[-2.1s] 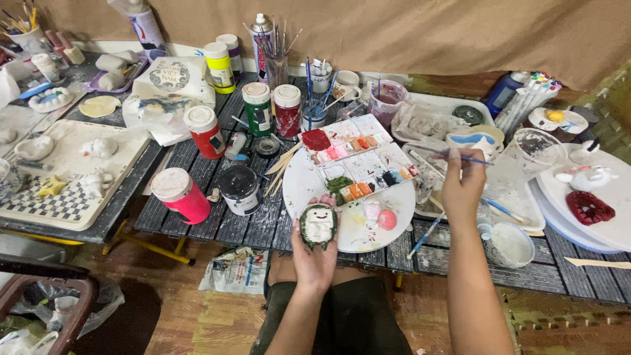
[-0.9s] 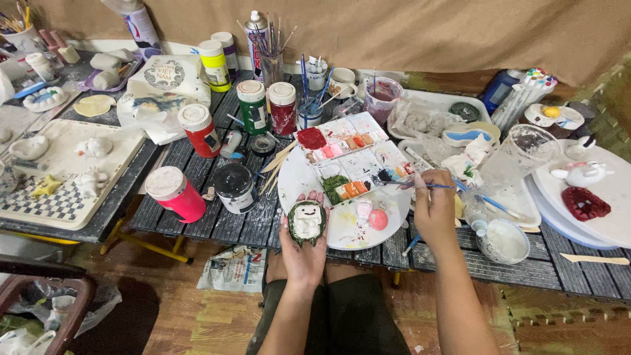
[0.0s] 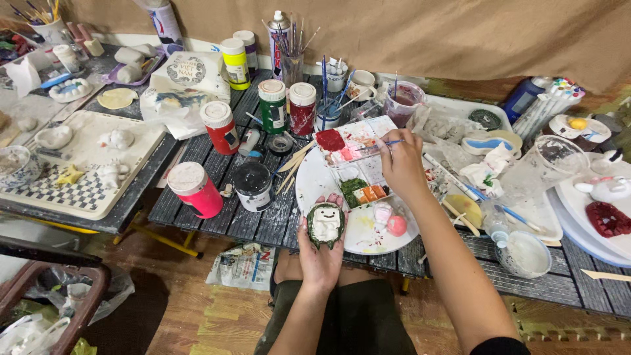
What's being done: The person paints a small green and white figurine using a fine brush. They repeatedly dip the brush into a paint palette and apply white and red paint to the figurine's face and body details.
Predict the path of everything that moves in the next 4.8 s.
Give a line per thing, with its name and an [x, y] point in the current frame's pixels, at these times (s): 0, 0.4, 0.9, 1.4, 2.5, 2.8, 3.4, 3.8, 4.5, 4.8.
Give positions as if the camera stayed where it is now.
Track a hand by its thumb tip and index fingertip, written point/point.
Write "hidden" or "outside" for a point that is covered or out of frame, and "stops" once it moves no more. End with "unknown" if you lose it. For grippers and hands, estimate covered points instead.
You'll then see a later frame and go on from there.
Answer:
green and white smiling figurine: [326, 224] [326, 223] [328, 224] [328, 224] [336, 227] [341, 235] [345, 236] [345, 237] [334, 230] [332, 226]
fine blue paintbrush: [378, 146] [378, 147] [386, 145] [382, 146] [458, 283] [419, 302] [402, 303] [399, 295] [460, 197] [382, 141]
left hand: [303, 218]/[324, 198] [305, 218]/[325, 198] [306, 218]/[326, 198] [306, 218]/[326, 198] [309, 221]/[332, 194] [312, 229]/[337, 199] [315, 230]/[340, 201] [316, 231]/[340, 201] [309, 225]/[332, 199] [309, 221]/[328, 198]
right hand: [381, 145]/[383, 142] [383, 146]/[385, 142] [389, 140]/[393, 143] [383, 144]/[386, 143] [463, 272]/[456, 268] [431, 312]/[437, 302] [403, 298]/[403, 296] [402, 295]/[401, 292] [456, 190]/[455, 190] [383, 139]/[388, 139]

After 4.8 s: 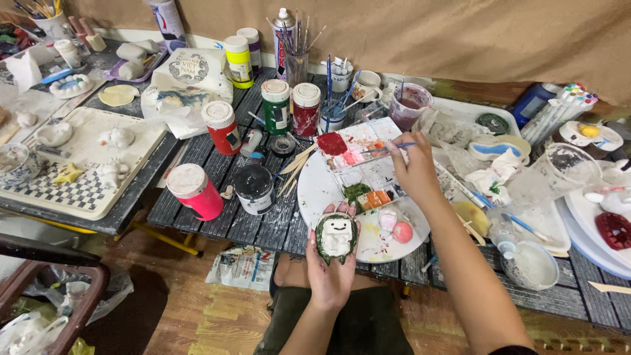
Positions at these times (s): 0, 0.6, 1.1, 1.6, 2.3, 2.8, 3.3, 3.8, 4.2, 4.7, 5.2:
green and white smiling figurine: [336, 237] [335, 240] [347, 247] [347, 247] [349, 249] stops
fine blue paintbrush: [388, 148] [429, 159] [424, 306] [404, 309] [403, 305] [402, 305] [409, 309] [409, 310] stops
left hand: [312, 231]/[332, 207] [310, 233]/[331, 207] [318, 240]/[342, 212] stops
right hand: [390, 146]/[395, 146] [431, 151]/[428, 158] [424, 303]/[425, 302] [405, 306]/[410, 306] [407, 305]/[410, 303] [406, 307]/[404, 303] [417, 313]/[423, 311] [415, 311]/[419, 310] stops

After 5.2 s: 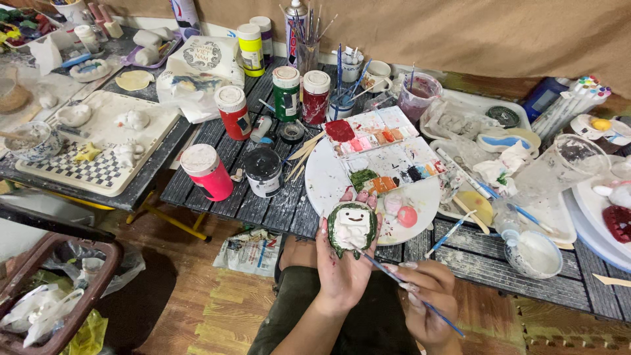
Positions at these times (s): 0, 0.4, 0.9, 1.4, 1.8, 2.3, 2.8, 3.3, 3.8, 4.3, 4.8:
right hand: [410, 289]/[418, 288] [411, 285]/[420, 286] [405, 284]/[414, 284] [405, 284]/[413, 284] [407, 284]/[415, 286] [414, 286]/[421, 289] [413, 287]/[419, 288] [408, 281]/[415, 282] [410, 286]/[419, 286] [424, 286]/[431, 286] [416, 284]/[424, 285]

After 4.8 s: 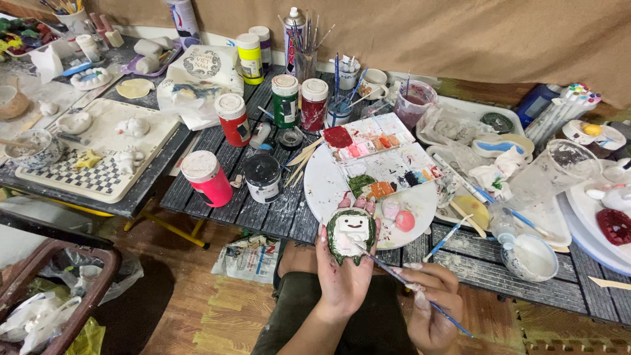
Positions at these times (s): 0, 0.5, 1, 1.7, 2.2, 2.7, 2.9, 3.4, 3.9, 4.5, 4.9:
green and white smiling figurine: [351, 235] [353, 235] [353, 234] [355, 235] [356, 236] [354, 236] [354, 236] [352, 235] [349, 232] [337, 224] [339, 220]
fine blue paintbrush: [408, 285] [406, 284] [407, 287] [410, 290] [407, 290] [415, 293] [415, 294] [457, 291] [449, 286] [456, 211] [388, 141]
left hand: [322, 225]/[348, 198] [323, 228]/[349, 200] [326, 228]/[349, 202] [327, 228]/[351, 200] [327, 227]/[351, 200] [324, 228]/[351, 198] [325, 228]/[351, 199] [324, 227]/[350, 198] [321, 224]/[346, 197] [314, 218]/[333, 194] [317, 214]/[336, 193]
right hand: [418, 290]/[426, 292] [409, 287]/[418, 287] [406, 284]/[415, 287] [413, 289]/[420, 290] [409, 290]/[414, 291] [418, 291]/[425, 293] [418, 293]/[425, 295] [452, 291]/[454, 282] [463, 289]/[463, 283] [468, 207]/[462, 208] [392, 139]/[394, 139]

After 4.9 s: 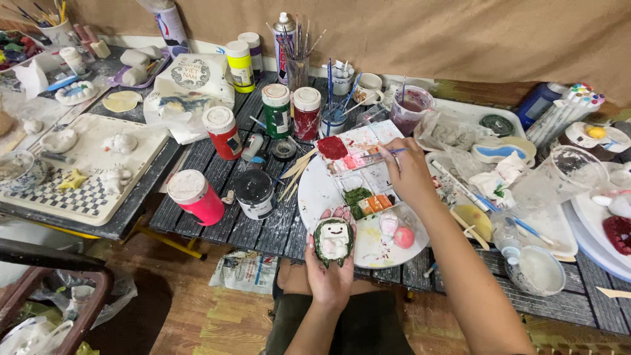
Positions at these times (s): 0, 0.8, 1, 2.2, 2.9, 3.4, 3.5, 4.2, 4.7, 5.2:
green and white smiling figurine: [333, 241] [339, 245] [344, 250] [349, 262] stops
fine blue paintbrush: [382, 154] [479, 212] [486, 301] [427, 330] [425, 326] [425, 326] [420, 326] [426, 326] [430, 328] [417, 329]
left hand: [310, 235]/[329, 211] [312, 240]/[333, 214] [315, 244]/[339, 215] [320, 256]/[344, 224] stops
right hand: [385, 153]/[387, 152] [479, 203]/[472, 207] [497, 298]/[490, 295] [426, 326]/[433, 323] [430, 325]/[436, 320] [426, 327]/[432, 321] [426, 327]/[432, 322] [432, 326]/[438, 322] [435, 333]/[439, 325] [418, 330]/[422, 321]

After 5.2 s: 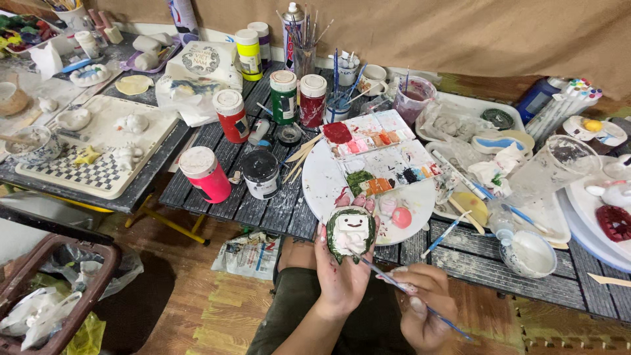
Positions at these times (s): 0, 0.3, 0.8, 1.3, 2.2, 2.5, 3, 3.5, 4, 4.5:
green and white smiling figurine: [351, 234] [350, 234] [351, 233] [351, 232] [354, 235] [352, 234] [347, 231] [329, 222] [330, 222] [338, 223]
fine blue paintbrush: [412, 294] [412, 293] [405, 285] [401, 289] [410, 290] [432, 292] [465, 292] [391, 144] [384, 147] [465, 270]
left hand: [322, 227]/[345, 197] [321, 227]/[345, 200] [323, 227]/[346, 199] [323, 227]/[345, 200] [327, 229]/[350, 202] [323, 225]/[348, 198] [319, 223]/[344, 196] [307, 220]/[323, 195] [308, 217]/[326, 193] [311, 218]/[332, 191]
right hand: [412, 295]/[417, 287] [409, 290]/[415, 285] [406, 287]/[409, 282] [407, 289]/[411, 284] [417, 292]/[421, 289] [433, 289]/[440, 287] [466, 284]/[469, 279] [396, 142]/[399, 141] [387, 145]/[391, 145] [463, 257]/[466, 259]

